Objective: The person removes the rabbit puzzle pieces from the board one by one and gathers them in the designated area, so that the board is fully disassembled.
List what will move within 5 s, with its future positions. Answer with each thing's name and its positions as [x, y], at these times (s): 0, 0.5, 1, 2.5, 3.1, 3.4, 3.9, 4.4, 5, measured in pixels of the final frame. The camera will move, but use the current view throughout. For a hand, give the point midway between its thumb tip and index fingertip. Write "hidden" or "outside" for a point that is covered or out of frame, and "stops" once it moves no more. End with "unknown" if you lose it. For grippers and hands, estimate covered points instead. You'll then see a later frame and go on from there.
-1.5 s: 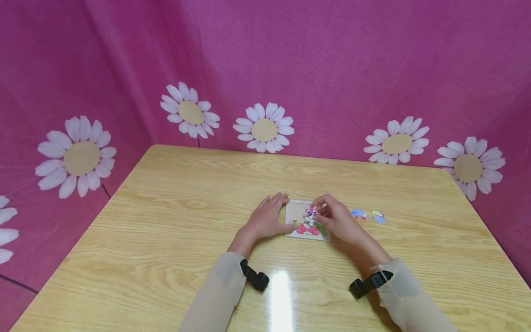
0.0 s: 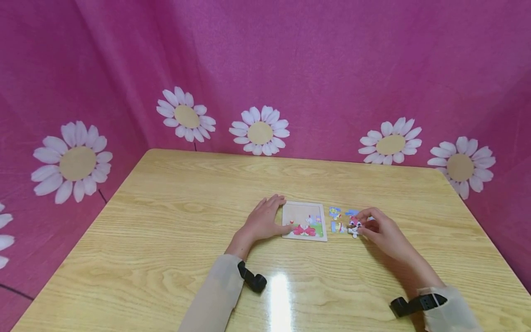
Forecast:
right hand: [356, 221] [361, 221] [361, 223] [324, 218] [320, 217] stops

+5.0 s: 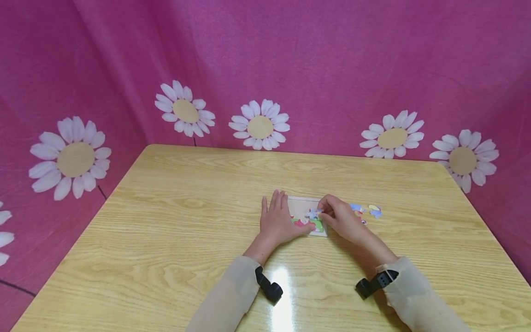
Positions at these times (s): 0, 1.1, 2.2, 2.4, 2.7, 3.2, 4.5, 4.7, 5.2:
light blue puzzle piece: [315, 214] [343, 216] [379, 225] stops
right hand: [320, 210] [350, 212] [384, 219] [385, 221] [385, 220] [383, 220] [330, 217] [314, 218] [297, 219]

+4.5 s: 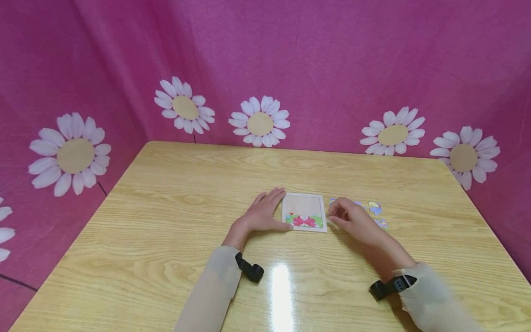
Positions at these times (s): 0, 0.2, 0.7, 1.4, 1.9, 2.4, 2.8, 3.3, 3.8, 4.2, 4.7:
green corner puzzle piece with red flower: [291, 219] [291, 219] [290, 219] [291, 218] [292, 218] [291, 218] [300, 219] [317, 222] [335, 233] [340, 236] [341, 235]
right hand: [330, 214] [314, 215] [297, 216] [297, 216] [297, 215] [297, 212] [305, 211] [321, 216] [338, 226] [343, 229] [344, 229]

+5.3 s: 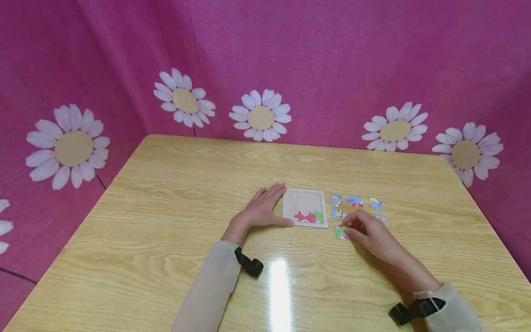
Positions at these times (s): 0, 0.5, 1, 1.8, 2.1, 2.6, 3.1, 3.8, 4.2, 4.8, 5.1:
pink rabbit body puzzle piece: [304, 218] [304, 218] [304, 218] [303, 217] [304, 218] [304, 217] [305, 217] [306, 214] [313, 214] [335, 216] [346, 221]
right hand: [344, 224] [327, 218] [312, 214] [312, 213] [312, 214] [312, 213] [313, 213] [314, 209] [321, 209] [341, 212] [351, 217]

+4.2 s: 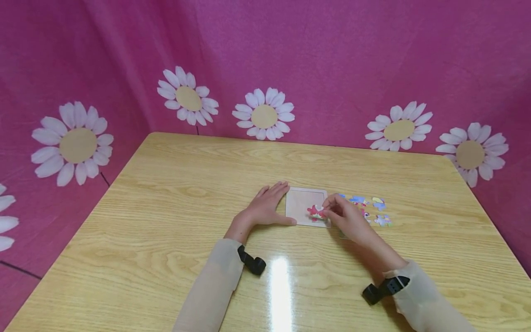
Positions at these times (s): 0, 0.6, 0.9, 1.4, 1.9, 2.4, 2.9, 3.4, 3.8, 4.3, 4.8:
pink rabbit body puzzle piece: [316, 213] [338, 215] [348, 220] [365, 228] [366, 233] stops
right hand: [324, 208] [344, 212] [354, 216] [369, 224] [372, 227] [373, 228] [366, 223] [338, 216] [320, 213] stops

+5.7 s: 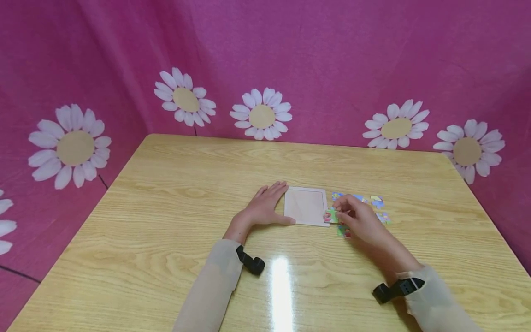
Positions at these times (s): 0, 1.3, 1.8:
green and pink corner puzzle piece: [331, 216] [387, 231] [389, 233]
right hand: [335, 209] [389, 221] [392, 224]

